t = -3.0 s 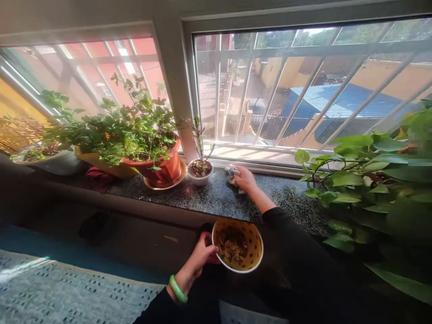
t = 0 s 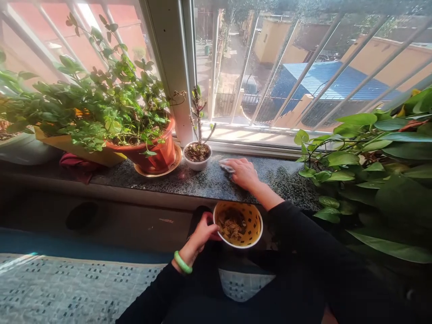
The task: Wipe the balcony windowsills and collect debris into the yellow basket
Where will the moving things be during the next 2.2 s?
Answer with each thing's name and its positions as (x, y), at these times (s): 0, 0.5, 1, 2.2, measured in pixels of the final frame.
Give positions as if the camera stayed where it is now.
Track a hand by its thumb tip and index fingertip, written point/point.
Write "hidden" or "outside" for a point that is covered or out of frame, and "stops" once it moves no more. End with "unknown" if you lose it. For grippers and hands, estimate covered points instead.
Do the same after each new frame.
yellow basket: (238, 224) (238, 224) (239, 224) (277, 244)
grey cleaning cloth: (228, 167) (257, 179) (252, 201) (363, 296)
left hand: (222, 227)/(214, 219) (224, 228)/(214, 219) (225, 227)/(215, 219) (257, 246)/(246, 229)
right hand: (234, 174)/(225, 166) (260, 187)/(248, 180) (256, 209)/(248, 205) (384, 270)/(349, 264)

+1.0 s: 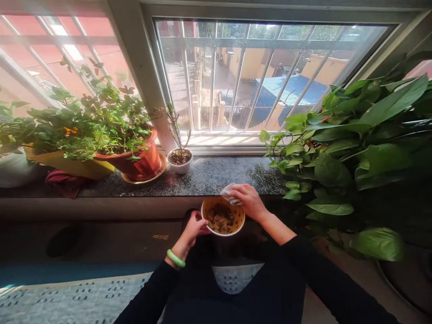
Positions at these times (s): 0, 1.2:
yellow basket: (223, 216) (253, 225)
grey cleaning cloth: (231, 193) (312, 247)
left hand: (210, 220)/(201, 215) (236, 228)/(227, 217)
right hand: (235, 199)/(228, 197) (320, 223)/(302, 226)

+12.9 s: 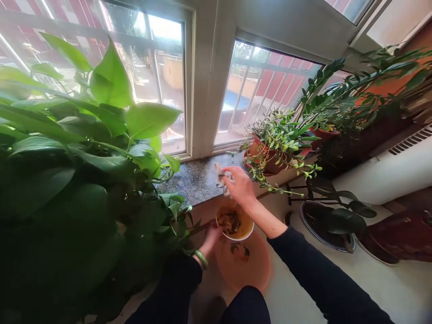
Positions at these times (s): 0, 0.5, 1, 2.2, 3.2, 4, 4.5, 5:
yellow basket: (235, 221) (232, 212) (233, 211) (234, 211) (235, 215) (227, 222) (225, 215) (224, 215)
grey cleaning cloth: (222, 176) (219, 147) (244, 156) (219, 155) (216, 154) (231, 159) hidden hidden
left hand: (228, 225)/(220, 226) (225, 218)/(222, 216) (225, 216)/(222, 217) (225, 217)/(223, 216) (224, 222)/(221, 219) (214, 230)/(211, 227) (212, 224)/(208, 220) (212, 223)/(208, 220)
right hand: (227, 178)/(222, 172) (224, 146)/(222, 144) (228, 152)/(229, 150) (219, 156)/(214, 151) (221, 153)/(216, 148) (227, 150)/(227, 149) unknown

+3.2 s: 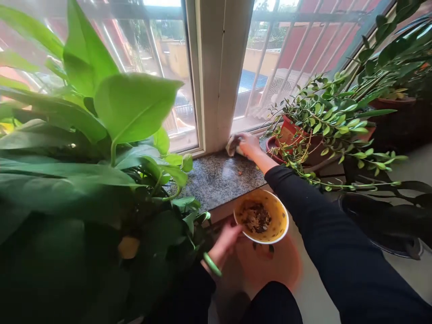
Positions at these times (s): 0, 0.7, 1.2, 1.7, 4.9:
yellow basket: (261, 217) (251, 226) (249, 217) (247, 218) (247, 227)
grey cleaning cloth: (234, 145) (252, 149) hidden hidden (228, 208)
left hand: (247, 226)/(244, 220) (237, 234)/(232, 230) (233, 227)/(229, 222) (233, 226)/(228, 223) (228, 229)/(226, 226)
right hand: (239, 143)/(233, 138) (247, 139)/(246, 138) unknown

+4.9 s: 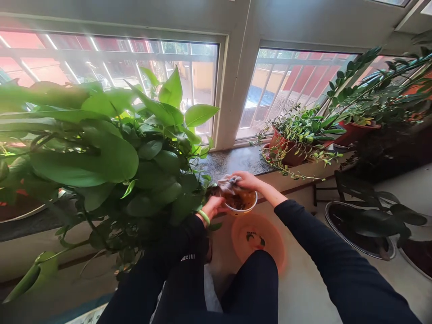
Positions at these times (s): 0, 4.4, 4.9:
yellow basket: (240, 200) (228, 202) (228, 203)
left hand: (227, 200)/(226, 198) (218, 202)/(218, 200) unknown

